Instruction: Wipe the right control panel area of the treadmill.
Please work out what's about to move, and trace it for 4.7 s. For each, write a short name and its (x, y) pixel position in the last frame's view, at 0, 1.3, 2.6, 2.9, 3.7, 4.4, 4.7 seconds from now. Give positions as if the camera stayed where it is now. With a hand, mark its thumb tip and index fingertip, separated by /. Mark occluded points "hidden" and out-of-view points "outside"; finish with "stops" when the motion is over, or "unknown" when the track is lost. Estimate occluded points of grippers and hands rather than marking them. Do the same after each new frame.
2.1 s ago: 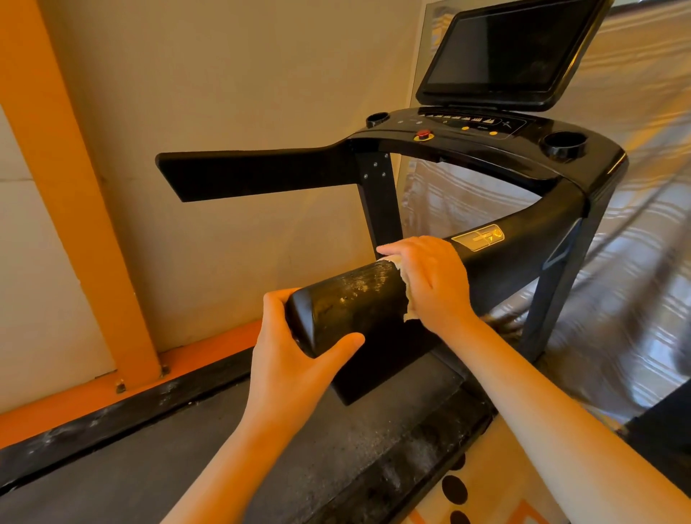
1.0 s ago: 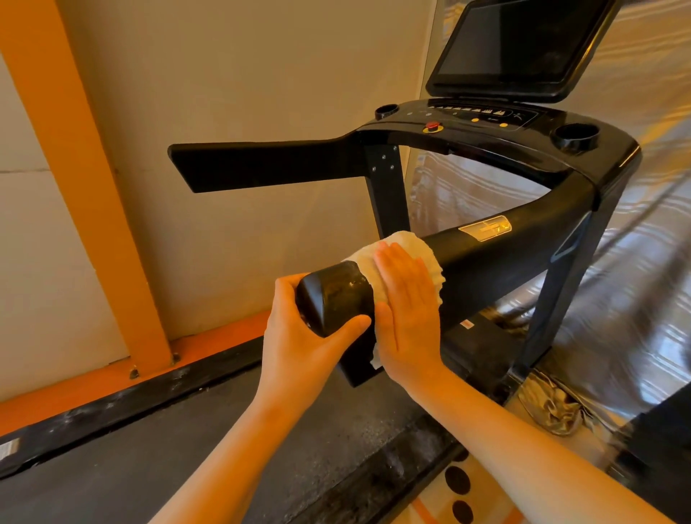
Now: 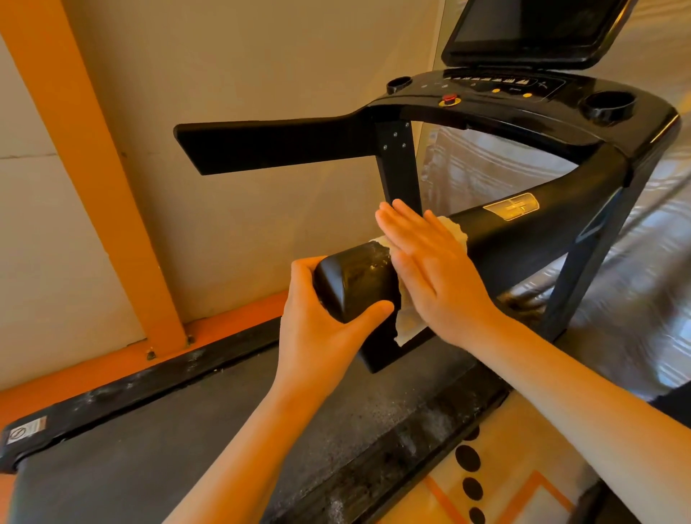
white cleaning wipe: (412, 283) (395, 291) (370, 277) (393, 306) (447, 265) (421, 295) (395, 296)
left hand: (395, 309)/(342, 261) (373, 296)/(336, 270) (338, 272)/(335, 277) (337, 272)/(332, 281) (335, 274)/(332, 283) (377, 262)/(363, 239) (371, 262)/(360, 244)
right hand: (393, 244)/(379, 209) (367, 240)/(356, 208) (347, 251)/(338, 227) (340, 225)/(325, 228) (437, 210)/(415, 220) (348, 221)/(381, 253) (388, 239)/(372, 237)

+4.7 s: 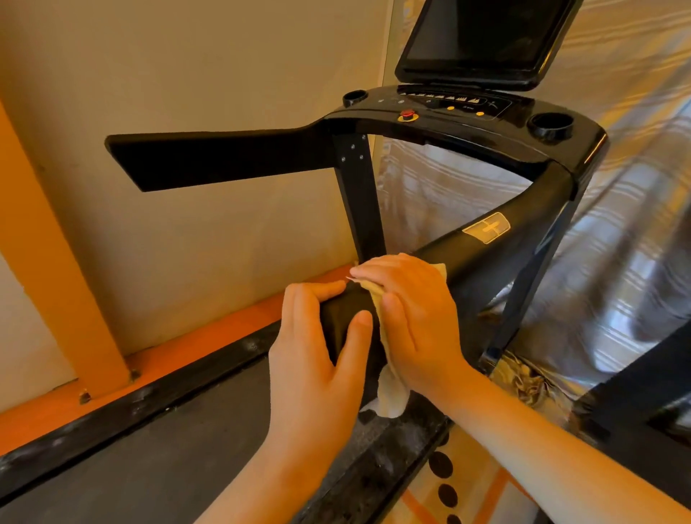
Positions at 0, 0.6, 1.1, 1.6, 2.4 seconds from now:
white cleaning wipe: (389, 340) (398, 357) (398, 333) (402, 314) (393, 353)
right hand: (380, 279)/(356, 273) (362, 266)/(361, 288) (331, 242)/(369, 274) (335, 244)/(374, 268) (316, 259)/(347, 296)

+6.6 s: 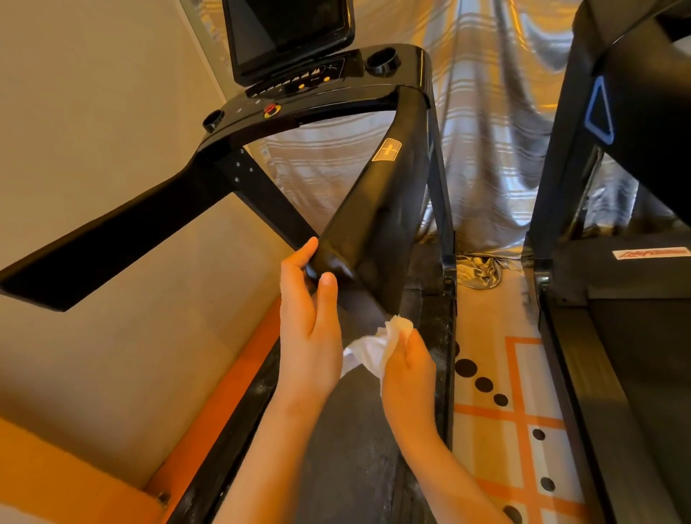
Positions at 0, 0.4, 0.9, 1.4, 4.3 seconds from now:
white cleaning wipe: (375, 348) (360, 295) (318, 273) (294, 294) (329, 305)
left hand: (329, 269)/(317, 239) (308, 277)/(312, 241) (292, 288)/(313, 258) (283, 303)/(281, 261) (332, 310)/(334, 281)
right hand: (395, 330)/(382, 331) (366, 271)/(379, 233) (322, 246)/(322, 219) (291, 266)/(259, 244) (353, 222)/(319, 222)

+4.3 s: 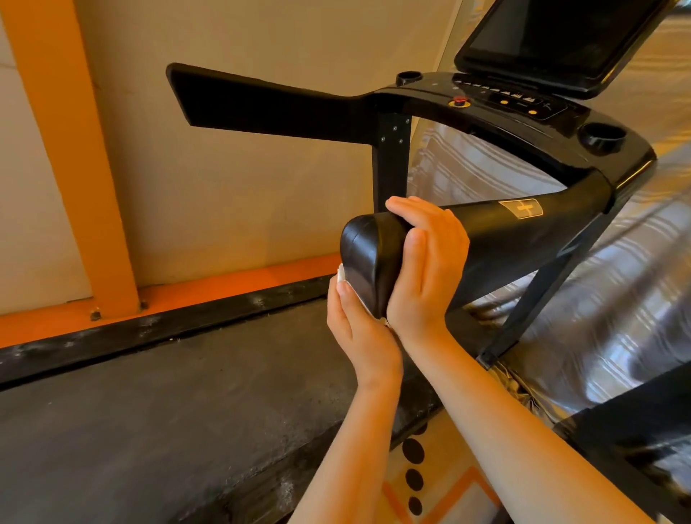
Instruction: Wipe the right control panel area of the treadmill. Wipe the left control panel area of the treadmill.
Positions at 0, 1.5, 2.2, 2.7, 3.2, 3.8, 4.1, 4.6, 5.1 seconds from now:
white cleaning wipe: (342, 277) hidden hidden outside outside outside outside outside (151, 56)
right hand: (424, 226)/(397, 202) outside outside outside outside outside outside outside/(4, 101) (133, 45)/(136, 41)

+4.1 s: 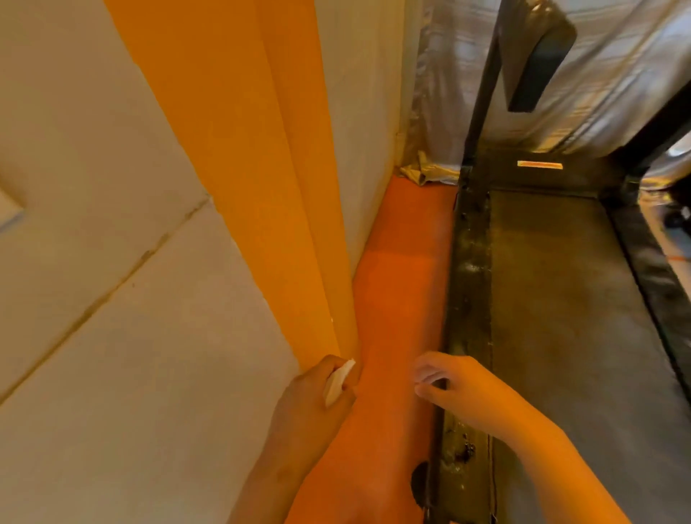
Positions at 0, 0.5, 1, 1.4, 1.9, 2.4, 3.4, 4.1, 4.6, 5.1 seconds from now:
white cleaning wipe: (338, 382) (383, 236) (455, 45) (484, 22) outside outside outside outside outside outside
left hand: (358, 383)/(358, 371) (401, 237)/(403, 228) (472, 42)/(474, 35) outside outside outside outside unknown
right hand: (415, 385)/(405, 369) (424, 251)/(416, 238) (491, 33)/(483, 26) outside outside outside outside outside outside outside

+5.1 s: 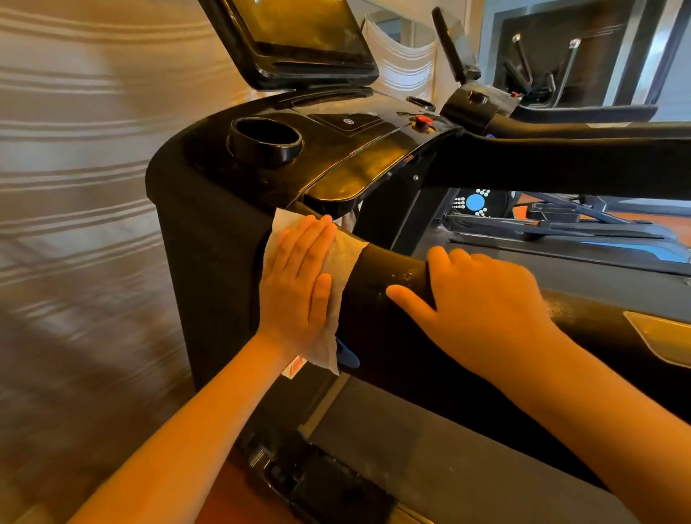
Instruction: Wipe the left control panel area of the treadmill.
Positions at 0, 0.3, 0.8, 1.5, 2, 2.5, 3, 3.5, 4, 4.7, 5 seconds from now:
white cleaning wipe: (318, 286) (315, 279) (309, 278) (291, 290) (288, 314) (302, 345) (354, 364) (398, 378) (397, 323) (386, 299) (358, 299)
left hand: (327, 259)/(331, 221) (316, 248)/(318, 215) (301, 238)/(294, 202) (301, 274)/(264, 248) (272, 288)/(250, 279) (289, 316)/(269, 328) (325, 340)/(323, 345) (372, 350)/(356, 353) (420, 313)/(356, 294) (396, 256)/(397, 258) (384, 238)/(372, 250)
right hand: (379, 283)/(423, 275) (379, 294)/(425, 269) (390, 301)/(440, 298) (392, 303)/(441, 295) (391, 304)/(442, 298) (387, 298)/(437, 293) (385, 299)/(433, 283) (493, 318)/(502, 245) (601, 346)/(550, 279) (614, 346)/(545, 283) (629, 356)/(547, 271)

